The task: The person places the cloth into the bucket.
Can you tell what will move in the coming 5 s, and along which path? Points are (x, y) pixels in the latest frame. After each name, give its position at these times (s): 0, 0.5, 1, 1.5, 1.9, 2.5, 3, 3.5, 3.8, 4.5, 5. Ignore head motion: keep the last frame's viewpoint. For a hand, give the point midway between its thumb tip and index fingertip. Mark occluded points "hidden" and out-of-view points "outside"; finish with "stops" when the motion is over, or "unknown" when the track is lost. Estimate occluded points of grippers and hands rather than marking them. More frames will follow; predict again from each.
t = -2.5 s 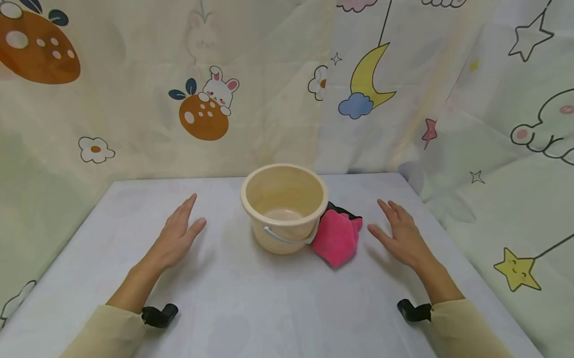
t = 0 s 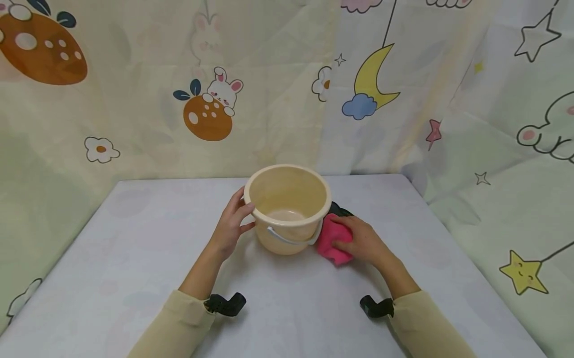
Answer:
pink and black cloth: (336, 236) (339, 232) (341, 228) (347, 217) (354, 210) (357, 187) (345, 171) (313, 176) (298, 185) (285, 197) (286, 200)
right hand: (336, 231) (341, 226) (347, 221) (354, 212) (361, 204) (370, 179) (357, 163) (321, 168) (304, 176) (288, 188) (285, 194)

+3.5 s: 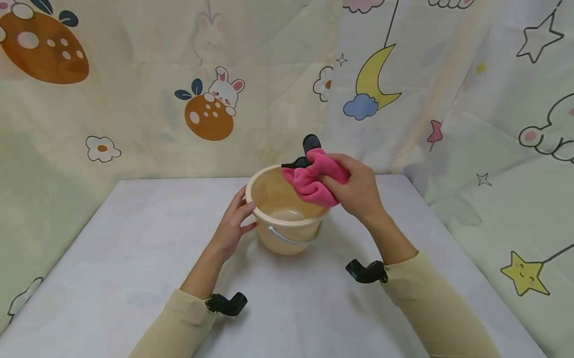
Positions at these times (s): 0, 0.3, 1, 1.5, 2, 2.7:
pink and black cloth: (315, 176) (299, 185) (287, 197) (288, 199) (289, 201) (288, 212)
right hand: (323, 168) (305, 176) (290, 188) (287, 194) stops

